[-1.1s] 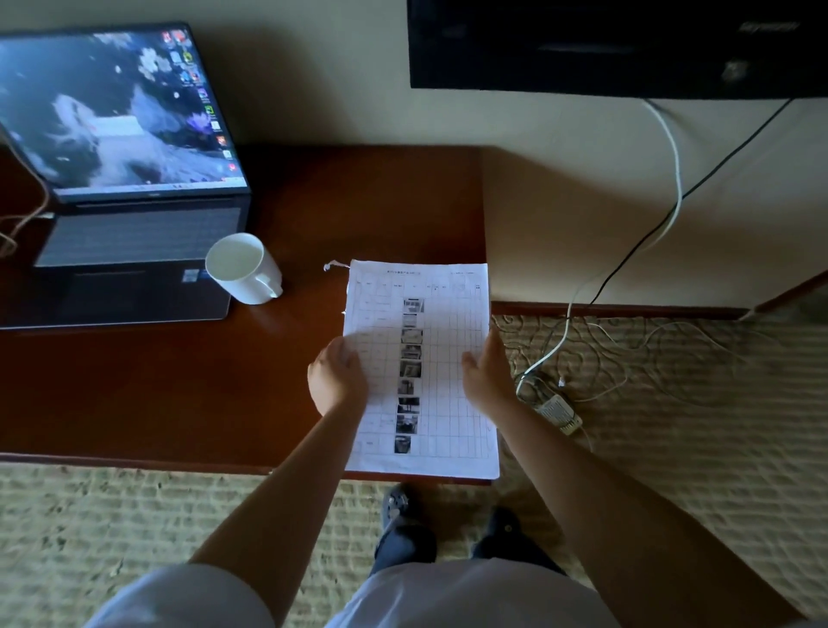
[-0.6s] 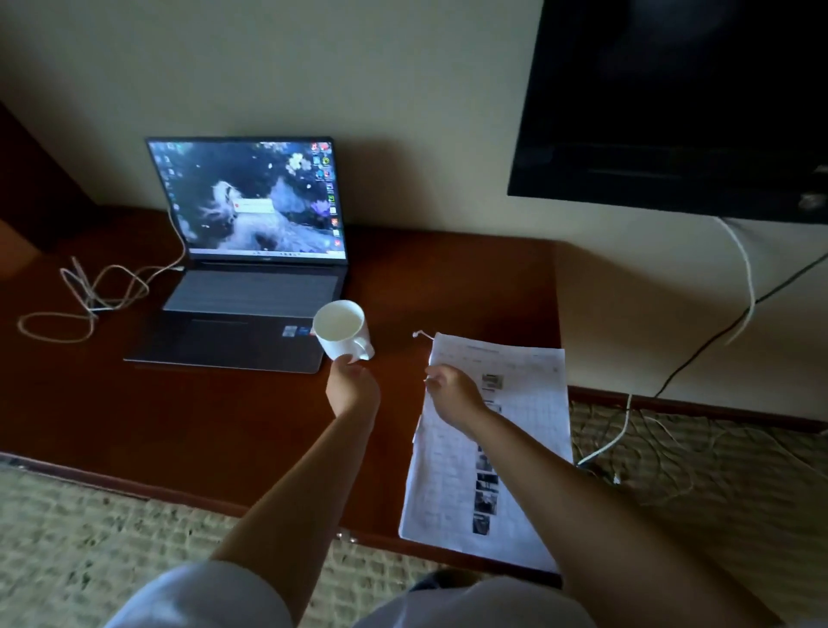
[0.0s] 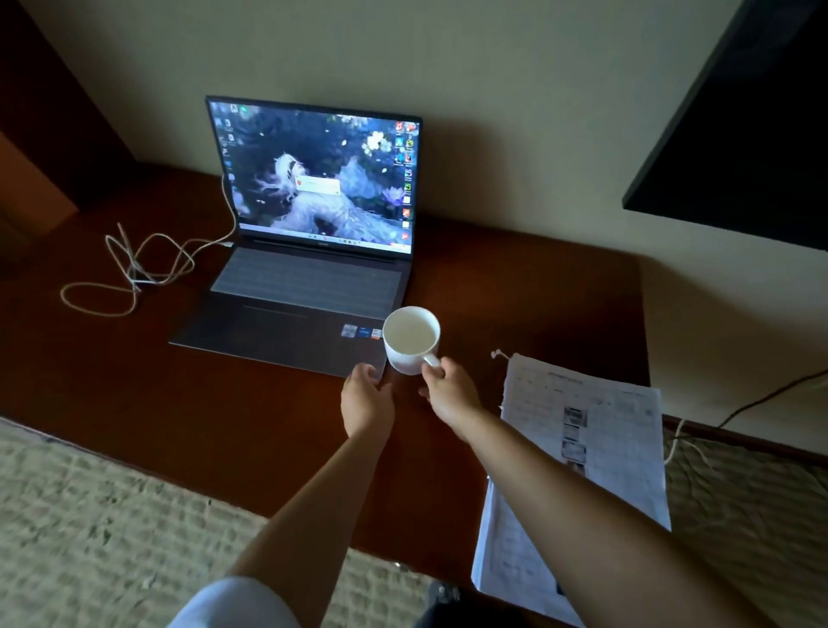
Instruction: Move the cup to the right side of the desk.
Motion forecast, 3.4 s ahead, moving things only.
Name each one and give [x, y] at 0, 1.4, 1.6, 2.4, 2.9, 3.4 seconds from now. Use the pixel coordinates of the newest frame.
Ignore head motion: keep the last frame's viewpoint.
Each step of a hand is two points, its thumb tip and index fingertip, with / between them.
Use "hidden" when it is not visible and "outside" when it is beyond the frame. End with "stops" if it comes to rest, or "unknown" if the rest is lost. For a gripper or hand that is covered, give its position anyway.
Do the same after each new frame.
white ceramic mug: [411, 339] [407, 342] [406, 342] [514, 291] [586, 273] [604, 258]
left hand: [386, 384]/[373, 372] [364, 385]/[370, 392] [369, 383]/[369, 385] [516, 331]/[485, 268] [571, 297]/[565, 256] [585, 272]/[585, 241]
right hand: [422, 362]/[422, 378] [414, 369]/[414, 388] [420, 360]/[410, 375] [555, 298]/[540, 306] [629, 279]/[610, 281] [644, 264]/[637, 257]

